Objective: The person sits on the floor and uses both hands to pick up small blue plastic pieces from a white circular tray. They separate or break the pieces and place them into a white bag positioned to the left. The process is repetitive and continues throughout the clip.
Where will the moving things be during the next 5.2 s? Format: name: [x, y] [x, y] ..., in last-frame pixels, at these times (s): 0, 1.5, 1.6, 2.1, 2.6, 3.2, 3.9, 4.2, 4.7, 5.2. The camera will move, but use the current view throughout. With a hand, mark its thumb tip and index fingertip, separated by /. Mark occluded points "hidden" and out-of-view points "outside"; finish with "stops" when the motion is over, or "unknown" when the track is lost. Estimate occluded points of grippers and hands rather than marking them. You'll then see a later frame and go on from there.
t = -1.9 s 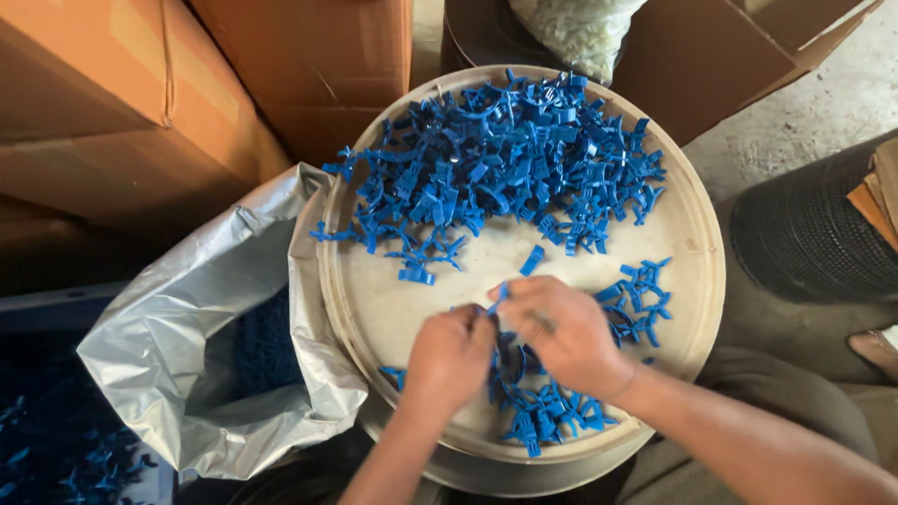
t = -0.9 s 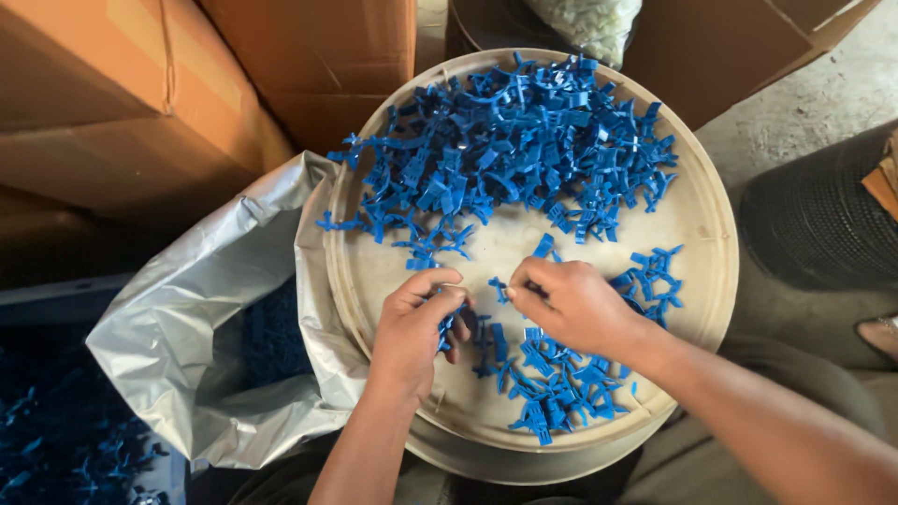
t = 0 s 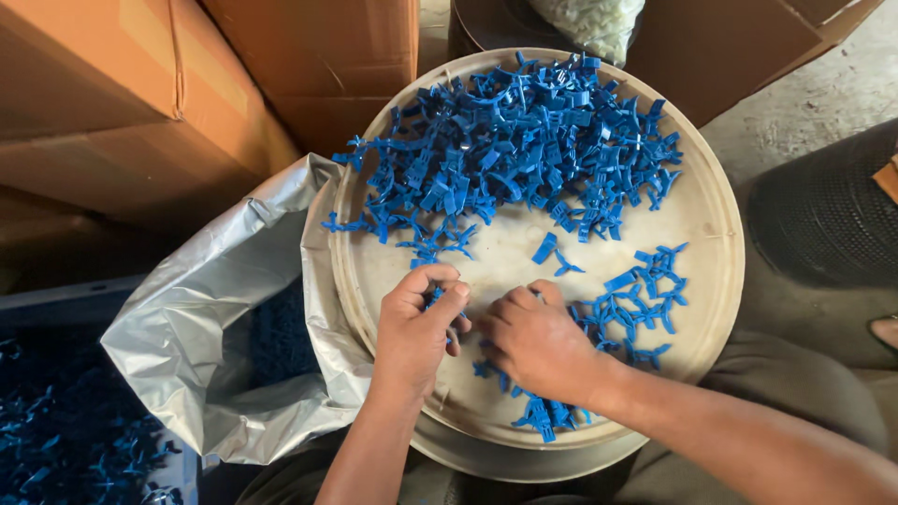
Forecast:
handful of blue plastic pieces: [441, 306] [481, 347] [467, 340] [362, 273] [222, 268] hidden hidden hidden hidden hidden
small pile of blue plastic pieces: [596, 351] [596, 351] [596, 351] [596, 351] [560, 421] [617, 352] [579, 360] stops
left hand: [462, 286]/[460, 278] [476, 295]/[494, 319] [466, 294]/[479, 310] [339, 219]/[363, 237] [226, 229]/[261, 250] [303, 284]/[283, 280] [486, 375]/[473, 359] [428, 321]/[431, 313] [428, 323]/[437, 316] [414, 321]/[413, 305]
right hand: [492, 353]/[486, 329] [519, 293]/[511, 264] [534, 277]/[524, 250] [486, 331]/[471, 302] [501, 407]/[499, 393] [669, 270]/[658, 251] [640, 284]/[631, 254] [585, 302]/[575, 267] [429, 259]/[411, 203] [486, 384]/[467, 365]

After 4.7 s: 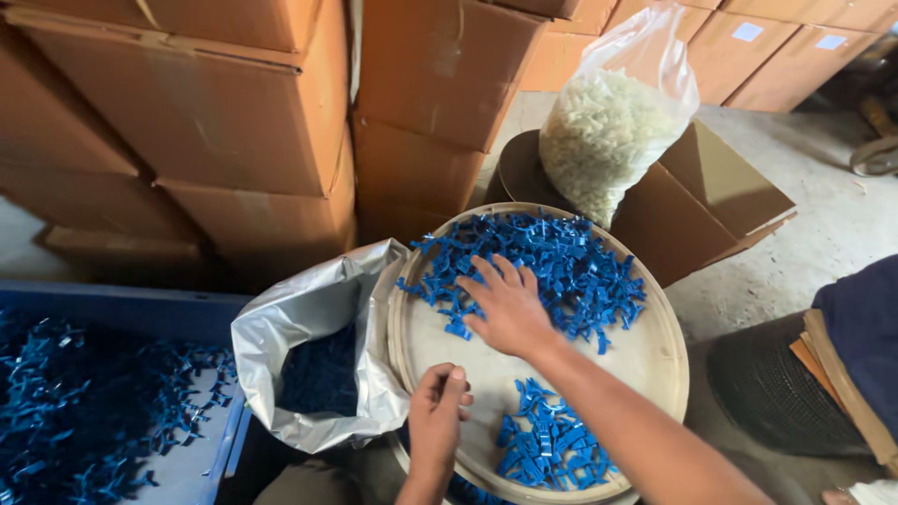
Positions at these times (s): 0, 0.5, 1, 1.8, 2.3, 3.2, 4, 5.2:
left hand: [459, 373]/[464, 372] [449, 369]/[446, 360] [475, 379]/[469, 371] [514, 404]/[509, 418] [534, 445]/[514, 452] [484, 392]/[493, 384] [536, 428]/[525, 426] [437, 357]/[432, 359]
right hand: [468, 324]/[464, 282] [495, 435]/[481, 416] [521, 381]/[515, 349] [524, 429]/[522, 412] [550, 428]/[550, 387] [531, 393]/[520, 385] [556, 388]/[552, 384] [488, 419]/[487, 405]

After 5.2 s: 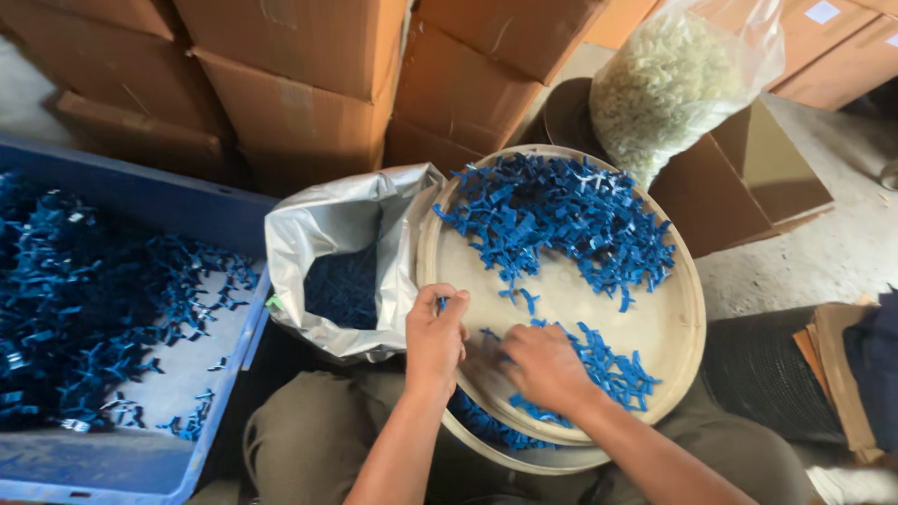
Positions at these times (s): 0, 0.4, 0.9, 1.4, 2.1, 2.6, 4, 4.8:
handful of blue plastic pieces: [442, 304] [451, 313] [462, 323] [472, 332] [512, 339] [527, 364] [498, 335] [532, 355]
left hand: [463, 298]/[457, 301] [539, 363]/[528, 370] [496, 322]/[496, 329] [495, 329]/[488, 325] [527, 346]/[515, 354] [541, 376]/[537, 368] [523, 344]/[525, 353] [535, 369]/[537, 384]
right hand: [503, 367]/[504, 353] [545, 401]/[547, 387] [542, 283]/[547, 244] [526, 347]/[529, 334] [566, 362]/[565, 352] [542, 366]/[544, 361] [544, 373]/[538, 354] [544, 345]/[535, 333]

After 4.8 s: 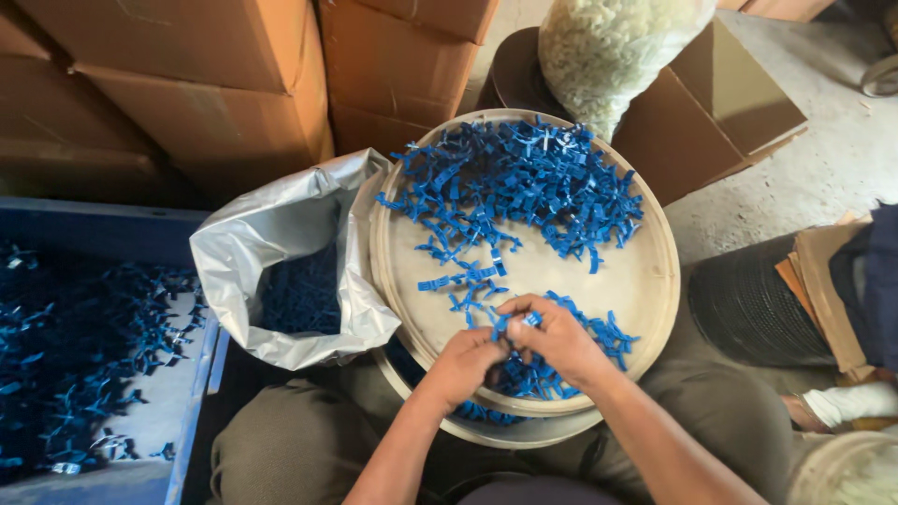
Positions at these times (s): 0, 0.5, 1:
handful of blue plastic pieces: [500, 332] [497, 340] [444, 323]
left hand: [504, 346]/[508, 361] [514, 349]/[521, 363] [431, 296]/[436, 293]
right hand: [509, 321]/[500, 309] [512, 343]/[524, 330] [503, 310]/[494, 288]

